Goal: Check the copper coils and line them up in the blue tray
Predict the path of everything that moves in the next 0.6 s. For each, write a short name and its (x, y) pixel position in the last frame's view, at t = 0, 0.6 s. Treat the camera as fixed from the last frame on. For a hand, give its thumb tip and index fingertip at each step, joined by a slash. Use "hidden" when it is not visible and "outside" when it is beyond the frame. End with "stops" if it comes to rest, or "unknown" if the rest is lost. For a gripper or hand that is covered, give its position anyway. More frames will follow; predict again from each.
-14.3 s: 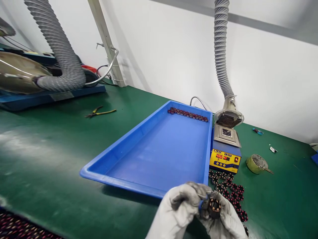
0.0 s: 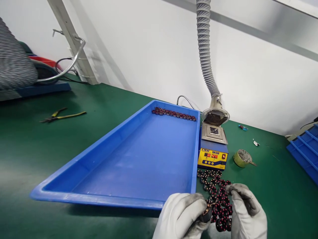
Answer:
dark copper-wound coil: (206, 213) (207, 203)
left hand: (206, 220)/(206, 210) (190, 193)/(194, 190)
right hand: (224, 200)/(226, 192) (211, 208)/(205, 193)

